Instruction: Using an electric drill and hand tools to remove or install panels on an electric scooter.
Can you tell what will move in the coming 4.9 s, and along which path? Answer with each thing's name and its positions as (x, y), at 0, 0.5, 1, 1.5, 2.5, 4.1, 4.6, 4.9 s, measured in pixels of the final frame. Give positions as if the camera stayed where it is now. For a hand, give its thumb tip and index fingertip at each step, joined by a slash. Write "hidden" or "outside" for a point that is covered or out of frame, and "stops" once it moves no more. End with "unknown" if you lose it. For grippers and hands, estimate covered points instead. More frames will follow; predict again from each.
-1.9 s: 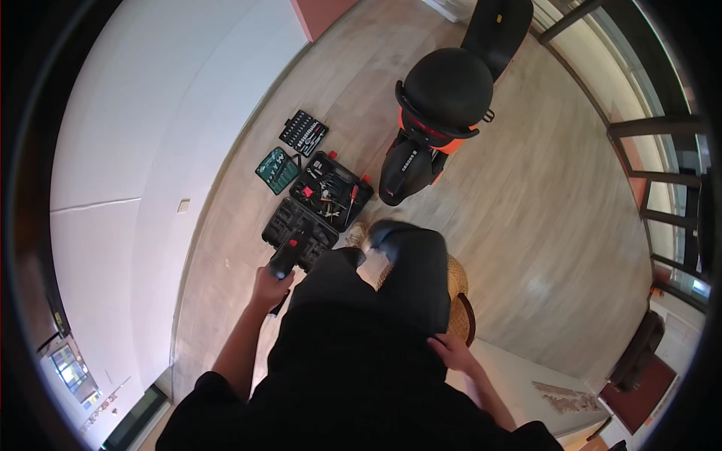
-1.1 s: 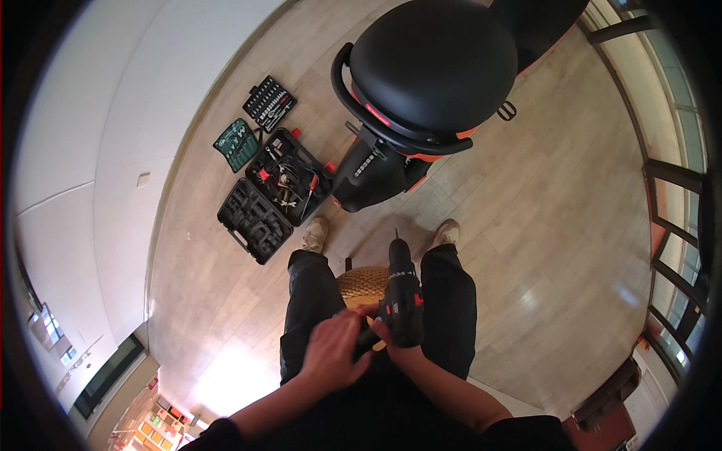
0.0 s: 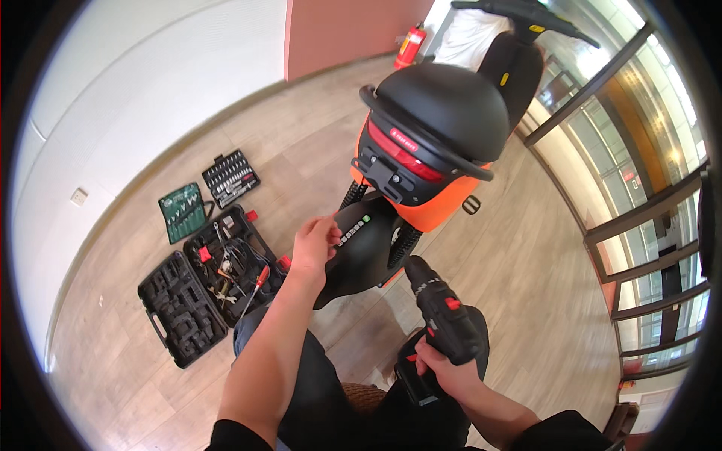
black and red cordless drill: (444, 317) (406, 294) (420, 268) (359, 240) (355, 238) (358, 235) (354, 232) (353, 232)
left hand: (329, 226)/(333, 236) (322, 164)/(326, 175) (360, 188)/(360, 194) (329, 227)/(346, 233) (365, 181)/(370, 181) stops
right hand: (416, 350)/(433, 331) (385, 323)/(421, 283) (382, 298)/(412, 274) (344, 279)/(383, 251) (342, 267)/(381, 247) (338, 260)/(369, 244) (334, 255)/(364, 246) (336, 257)/(361, 252)

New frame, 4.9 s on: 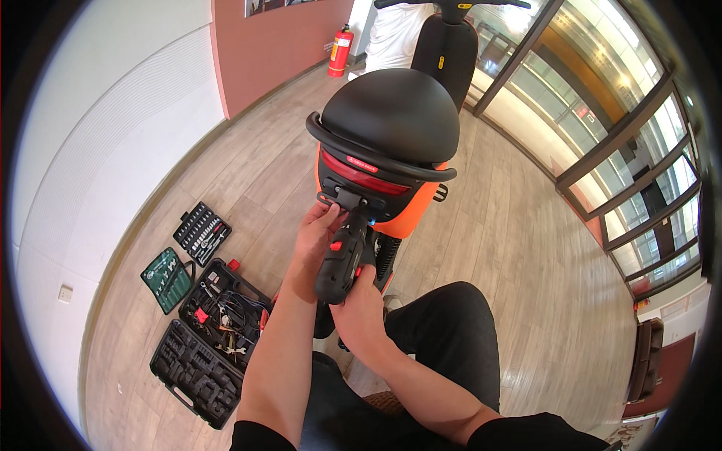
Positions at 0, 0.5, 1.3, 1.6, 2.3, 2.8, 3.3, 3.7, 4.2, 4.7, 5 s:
black and red cordless drill: (343, 259) (344, 262) (346, 260) (345, 258) (344, 255) (343, 258) (359, 284) (426, 294) (438, 294) (445, 288) (463, 265)
left hand: (335, 205)/(340, 200) (335, 205)/(340, 203) (341, 203)/(341, 201) (341, 201)/(338, 201) (340, 201)/(338, 202) (340, 201)/(338, 202) (344, 201)/(339, 201) (356, 210)/(330, 190) (359, 207)/(356, 200) (341, 204)/(319, 195) (348, 207)/(319, 200)
right hand: (334, 288)/(356, 277) (335, 290)/(356, 279) (336, 286)/(360, 261) (335, 286)/(358, 265) (333, 284)/(358, 271) (331, 286)/(356, 273) (352, 316)/(375, 283) (410, 323)/(421, 301) (422, 319)/(432, 298) (429, 310)/(430, 304) (447, 300)/(443, 279)

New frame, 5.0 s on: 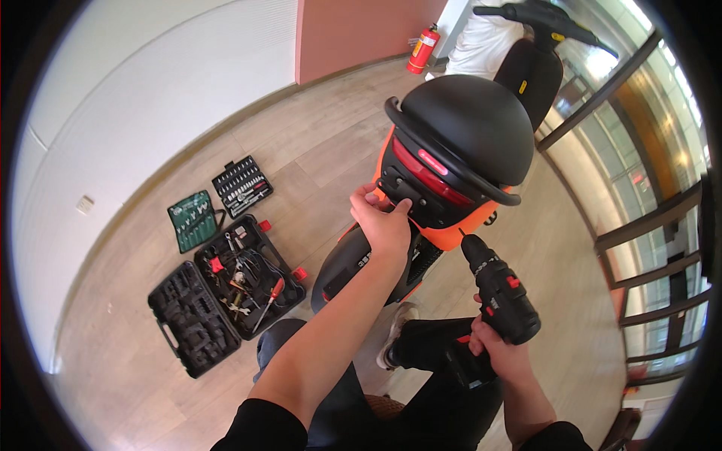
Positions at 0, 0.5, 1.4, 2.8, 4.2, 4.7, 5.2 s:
black and red cordless drill: (501, 295) (451, 202) (368, 173) (361, 201) (545, 254) (414, 298) (402, 270)
left hand: (403, 203)/(376, 188) (417, 196)/(399, 191) (428, 191)/(415, 194) (419, 183)/(410, 183) (417, 180)/(392, 178) (394, 186)/(386, 185) (398, 187)/(385, 188)
right hand: (475, 326)/(477, 304) (441, 243)/(444, 230) (380, 202)/(399, 195) (382, 222)/(410, 219) (536, 293)/(513, 266) (403, 339)/(427, 297) (399, 311)/(426, 275)

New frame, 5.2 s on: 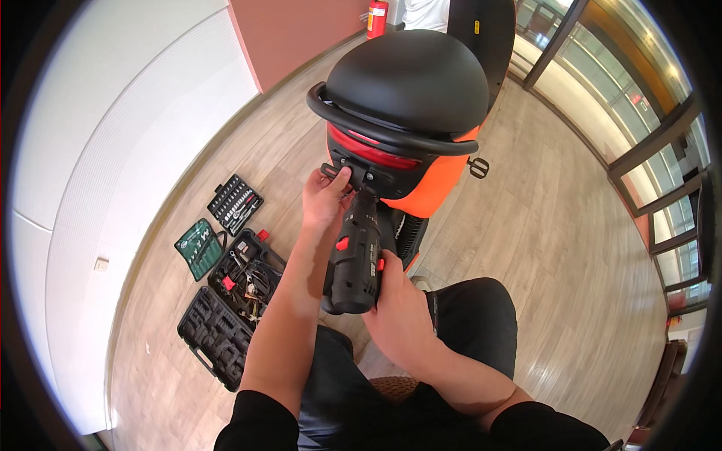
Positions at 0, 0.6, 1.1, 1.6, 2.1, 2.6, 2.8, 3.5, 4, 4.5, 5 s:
black and red cordless drill: (357, 254) (349, 243) (345, 243) (347, 243) (347, 244) (336, 232) (335, 232) (334, 237) (336, 234) (335, 234) (329, 228)
left hand: (348, 169)/(338, 173) (343, 168)/(335, 173) (341, 170)/(335, 174) (342, 170)/(336, 173) (342, 171)/(344, 173) (346, 172)/(351, 169) (350, 173)/(356, 168) (351, 170)/(360, 166) (351, 170)/(359, 167) (351, 173)/(360, 167) (349, 173)/(356, 171)
right hand: (364, 295)/(384, 253) (359, 292)/(382, 247) (352, 289)/(376, 250) (355, 288)/(379, 248) (355, 287)/(379, 246) (319, 264)/(352, 252) (319, 262)/(352, 254) (322, 263)/(351, 259) (327, 266)/(355, 249) (330, 266)/(359, 244) (317, 258)/(347, 248)

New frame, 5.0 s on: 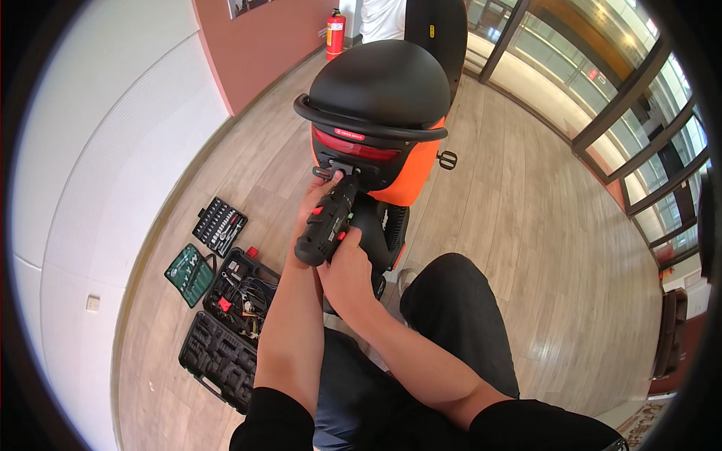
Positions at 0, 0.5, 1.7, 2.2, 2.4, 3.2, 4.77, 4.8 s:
black and red cordless drill: (327, 222) (326, 224) (328, 223) (328, 224) (328, 225) (395, 283) (452, 253) (452, 253)
left hand: (338, 171)/(343, 170) (337, 170)/(343, 168) (338, 170)/(345, 172) (337, 170)/(344, 169) (337, 169)/(344, 168) (344, 177)/(329, 168) (343, 186)/(344, 174) (344, 185)/(345, 173)
right hand: (319, 251)/(345, 238) (317, 251)/(343, 244) (318, 250)/(343, 243) (320, 250)/(343, 244) (320, 251)/(344, 245) (386, 316)/(405, 273) (447, 279)/(432, 269) (447, 277)/(431, 267)

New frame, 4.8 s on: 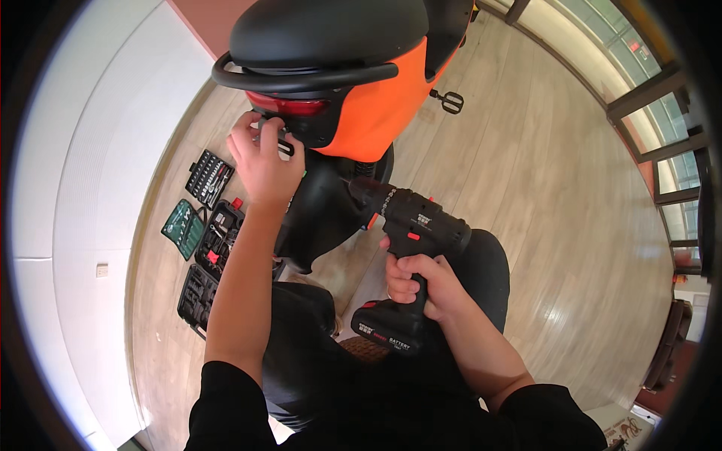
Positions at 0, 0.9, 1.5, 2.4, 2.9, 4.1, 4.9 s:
black and red cordless drill: (415, 229) (413, 227) (395, 232) (189, 402) (338, 315) (346, 220) (336, 205)
left hand: (286, 135)/(281, 121) (293, 126)/(287, 115) (280, 147)/(265, 122) (241, 170)/(235, 171) (197, 135)/(187, 114) (269, 120)/(272, 124) (270, 125)/(277, 124)
right hand: (401, 262)/(385, 244) (391, 266)/(386, 238) (376, 268)/(384, 246) (236, 389)/(226, 378) (331, 353)/(343, 298) (341, 254)/(350, 227) (326, 238)/(345, 208)

